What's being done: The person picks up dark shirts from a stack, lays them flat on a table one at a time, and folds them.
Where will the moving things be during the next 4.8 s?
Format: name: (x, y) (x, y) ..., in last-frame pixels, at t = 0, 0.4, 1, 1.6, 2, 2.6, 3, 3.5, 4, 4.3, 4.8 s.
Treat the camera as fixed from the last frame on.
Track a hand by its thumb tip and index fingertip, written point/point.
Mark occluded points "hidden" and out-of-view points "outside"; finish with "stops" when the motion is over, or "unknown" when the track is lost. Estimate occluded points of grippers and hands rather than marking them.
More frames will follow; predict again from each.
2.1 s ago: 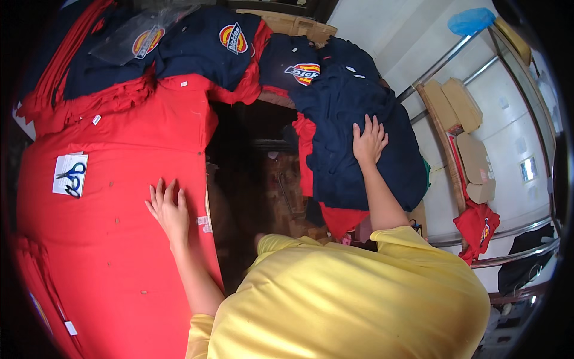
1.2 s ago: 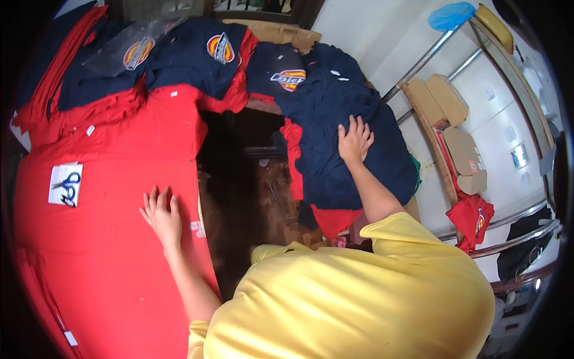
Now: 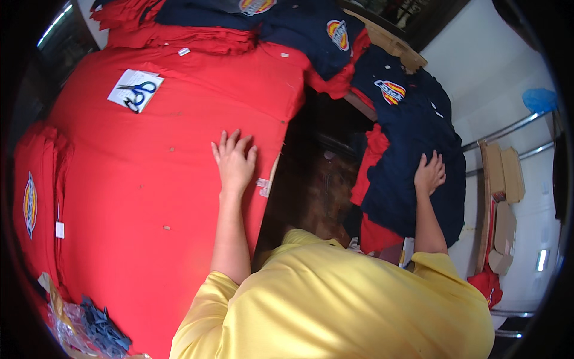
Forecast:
left hand: (253, 148)/(248, 137) (258, 147)/(253, 136) (251, 148)/(247, 139) (148, 152)/(163, 120) (121, 165)/(117, 160) (124, 162)/(123, 156) (126, 163)/(125, 158) (122, 171)/(129, 162) (116, 179)/(128, 165) (115, 179)/(127, 165) (116, 193)/(126, 182)
right hand: (424, 155)/(436, 152) (420, 151)/(430, 141) (285, 116)/(291, 102) (161, 147)/(169, 153) (118, 166)/(128, 176) (133, 164)/(139, 172) (141, 173)/(143, 182) (127, 169)/(134, 181) (124, 172)/(131, 183) (125, 172)/(130, 183) (125, 190)/(127, 193)

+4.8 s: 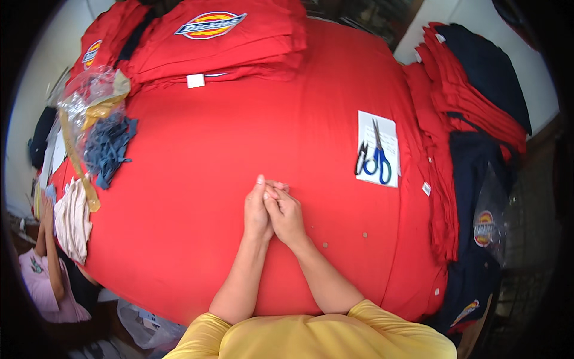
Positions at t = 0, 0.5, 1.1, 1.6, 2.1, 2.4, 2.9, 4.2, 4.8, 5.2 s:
left hand: (261, 180)/(278, 193) (256, 178)/(275, 192) (259, 181)/(277, 191) (272, 186)/(278, 183) (282, 191)/(300, 182) (295, 192)/(306, 185) (332, 249)/(334, 236) (341, 285)/(349, 278) stops
right hand: (268, 192)/(265, 189) (269, 193)/(263, 192) (268, 193)/(263, 192) (282, 184)/(282, 171) (318, 174)/(292, 179) (321, 174)/(304, 187) (358, 265)/(358, 260) outside outside unknown

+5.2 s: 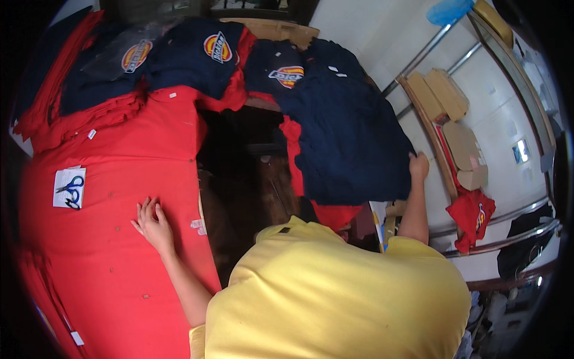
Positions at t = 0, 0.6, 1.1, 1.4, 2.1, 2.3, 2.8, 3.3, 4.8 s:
navy sleeveless shirt: (352, 140) (343, 145) (337, 140) (313, 136) (133, 255) (124, 311) (145, 294) (166, 286) (171, 285)
left hand: (156, 206)/(154, 200) (155, 208)/(152, 202) (157, 206)/(155, 200) (184, 207)/(166, 188) (105, 303)/(91, 292) unknown
right hand: (409, 151)/(419, 152) (368, 138)/(373, 133) (343, 127)/(346, 124) (318, 101)/(317, 87) (158, 245)/(132, 228) (233, 333)/(214, 339) (141, 204)/(134, 195) (150, 180)/(143, 177) (143, 231)/(142, 239)

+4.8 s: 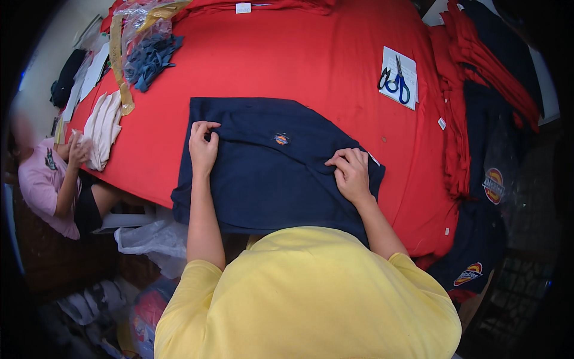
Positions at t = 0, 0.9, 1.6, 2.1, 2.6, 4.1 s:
right hand: (338, 169)/(331, 165) (339, 166)/(332, 156) (338, 163)/(336, 146) (339, 162)/(337, 147) unknown

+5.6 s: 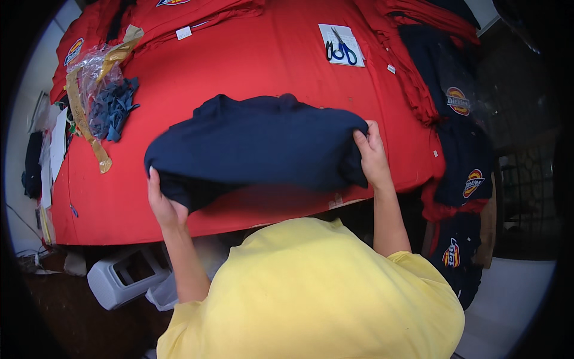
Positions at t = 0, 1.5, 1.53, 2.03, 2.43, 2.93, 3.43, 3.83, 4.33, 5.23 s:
navy sleeveless shirt: (260, 148) (244, 43) (243, 38) (251, 102) (242, 101) (238, 105) (242, 153) (238, 172) (238, 110) (267, 152)
left hand: (166, 175)/(179, 159) (122, 63)/(125, 45) (123, 59)/(122, 39) (165, 140)/(157, 119) (159, 142)/(155, 123) (153, 156)/(154, 144) (165, 112)/(166, 106) (209, 106)/(214, 100) (180, 151)/(167, 138) (284, 188)/(291, 170)
right hand: (349, 139)/(349, 126) (394, 79)/(405, 65) (398, 78)/(407, 63) (350, 134)/(349, 126) (346, 143)/(352, 130) (354, 148)/(351, 145) (345, 98)/(341, 98) (266, 114)/(261, 108) (315, 165)/(321, 150) (337, 226)/(350, 214)

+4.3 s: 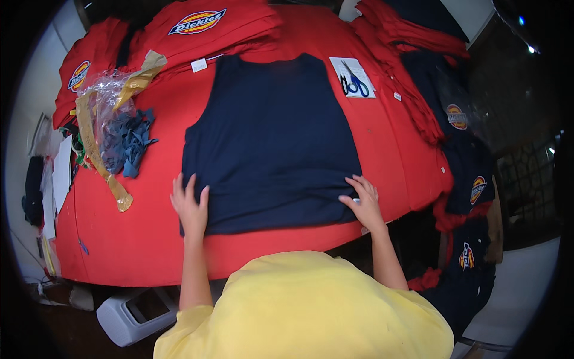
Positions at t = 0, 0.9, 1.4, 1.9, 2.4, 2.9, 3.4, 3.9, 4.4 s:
navy sleeveless shirt: (272, 148) (308, 188) stops
bundle of navy shirts: hidden (455, 330) (455, 330) (436, 327) (442, 323) (422, 326) (441, 325) (471, 302) (377, 162)
left hand: (209, 189)/(194, 175) (319, 220)/(324, 202) (349, 224)/(359, 209) (349, 225)/(359, 210) (349, 224)/(358, 209) (347, 222)/(357, 207) (348, 221)/(356, 208) (413, 230)/(417, 209) (323, 178)/(302, 156)
right hand: (344, 196)/(347, 181) (367, 249)/(378, 237) (397, 314)/(422, 318) (437, 337)/(441, 341) (449, 334)/(444, 329) (430, 353)/outside (451, 352)/(446, 350) (534, 281)/(533, 272) (447, 65)/(452, 60)

